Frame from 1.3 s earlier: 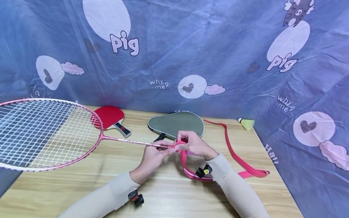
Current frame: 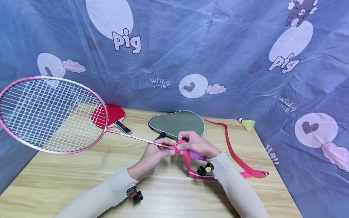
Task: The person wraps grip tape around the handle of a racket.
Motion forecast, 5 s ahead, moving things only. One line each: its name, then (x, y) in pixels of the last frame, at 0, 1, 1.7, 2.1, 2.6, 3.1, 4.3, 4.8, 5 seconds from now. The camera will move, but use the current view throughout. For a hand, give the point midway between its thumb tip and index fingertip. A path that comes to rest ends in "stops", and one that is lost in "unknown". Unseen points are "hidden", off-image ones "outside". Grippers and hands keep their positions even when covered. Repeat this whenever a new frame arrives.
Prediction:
pink and white badminton racket: (106, 130) (108, 128) (105, 132) (104, 128) (108, 120) (110, 116) (105, 121) (102, 125) (100, 123)
pink-red grip tape strip: (190, 171) (194, 171) (194, 168) (193, 167) (190, 167) (189, 167) (190, 162) stops

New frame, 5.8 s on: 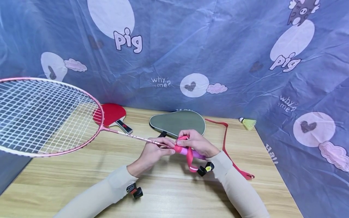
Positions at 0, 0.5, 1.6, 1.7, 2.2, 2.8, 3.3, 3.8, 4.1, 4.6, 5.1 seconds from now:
pink and white badminton racket: (103, 128) (105, 125) (131, 130) (130, 131) (129, 130) (128, 133) (128, 133) (128, 133) (125, 129) (123, 128) (123, 124)
pink-red grip tape strip: (190, 159) (191, 157) (201, 154) (202, 155) (203, 154) (203, 154) (205, 155) (205, 156) (204, 155) (204, 153) (207, 154)
left hand: (178, 150) (180, 145) (199, 146) (198, 146) (200, 143) (200, 147) stops
right hand: (181, 145) (182, 142) (204, 143) (204, 144) (203, 142) (207, 144) (207, 144) (203, 144) (202, 143) (206, 143) (205, 142)

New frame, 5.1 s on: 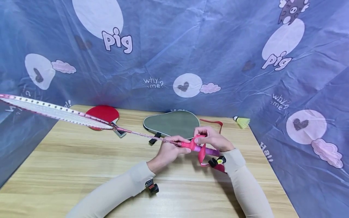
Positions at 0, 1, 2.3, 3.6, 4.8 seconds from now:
pink and white badminton racket: (115, 127) (115, 131) (114, 127) (113, 136) (113, 138)
pink-red grip tape strip: (202, 154) (204, 154) (205, 153) (207, 149) (196, 137)

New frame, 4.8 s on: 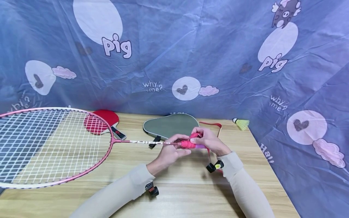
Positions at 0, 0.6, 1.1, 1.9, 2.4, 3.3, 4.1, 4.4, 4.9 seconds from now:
pink and white badminton racket: (113, 140) (114, 148) (114, 148) (117, 149) (116, 143) (114, 141) (115, 139) (114, 144) (115, 142)
pink-red grip tape strip: (195, 139) (195, 138) (196, 139) (199, 140) (199, 140) (198, 139) (210, 150) stops

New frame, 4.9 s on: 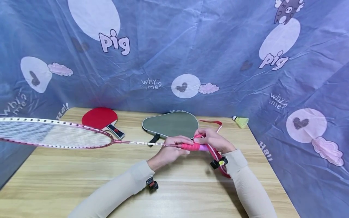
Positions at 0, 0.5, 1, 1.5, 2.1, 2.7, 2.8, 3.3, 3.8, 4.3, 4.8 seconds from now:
pink and white badminton racket: (114, 141) (117, 137) (120, 132) (119, 128) (117, 125) (117, 123) (117, 123) (115, 120) (114, 122) (114, 115) (115, 106)
pink-red grip tape strip: (212, 150) (212, 148) (211, 147) (210, 146) (209, 146) (209, 146) (210, 146) (208, 147) (208, 147) (206, 147) (203, 147)
left hand: (195, 150) (197, 143) (198, 139) (196, 139) (194, 141) (194, 141) (194, 140) (196, 135) (196, 137) (196, 139) (194, 141)
right hand: (199, 142) (200, 139) (201, 138) (201, 136) (199, 136) (199, 137) (199, 136) (198, 134) (199, 135) stops

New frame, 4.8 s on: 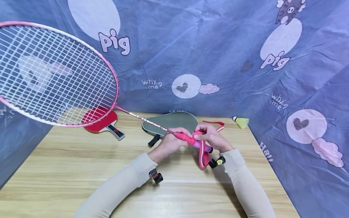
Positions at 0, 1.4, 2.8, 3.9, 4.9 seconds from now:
pink and white badminton racket: (115, 106) (109, 103) (111, 105) (108, 103) (106, 103)
pink-red grip tape strip: (203, 148) (199, 134) (203, 133) (206, 143) (204, 144)
left hand: (194, 141) (192, 134) (195, 139) (195, 137) (194, 140)

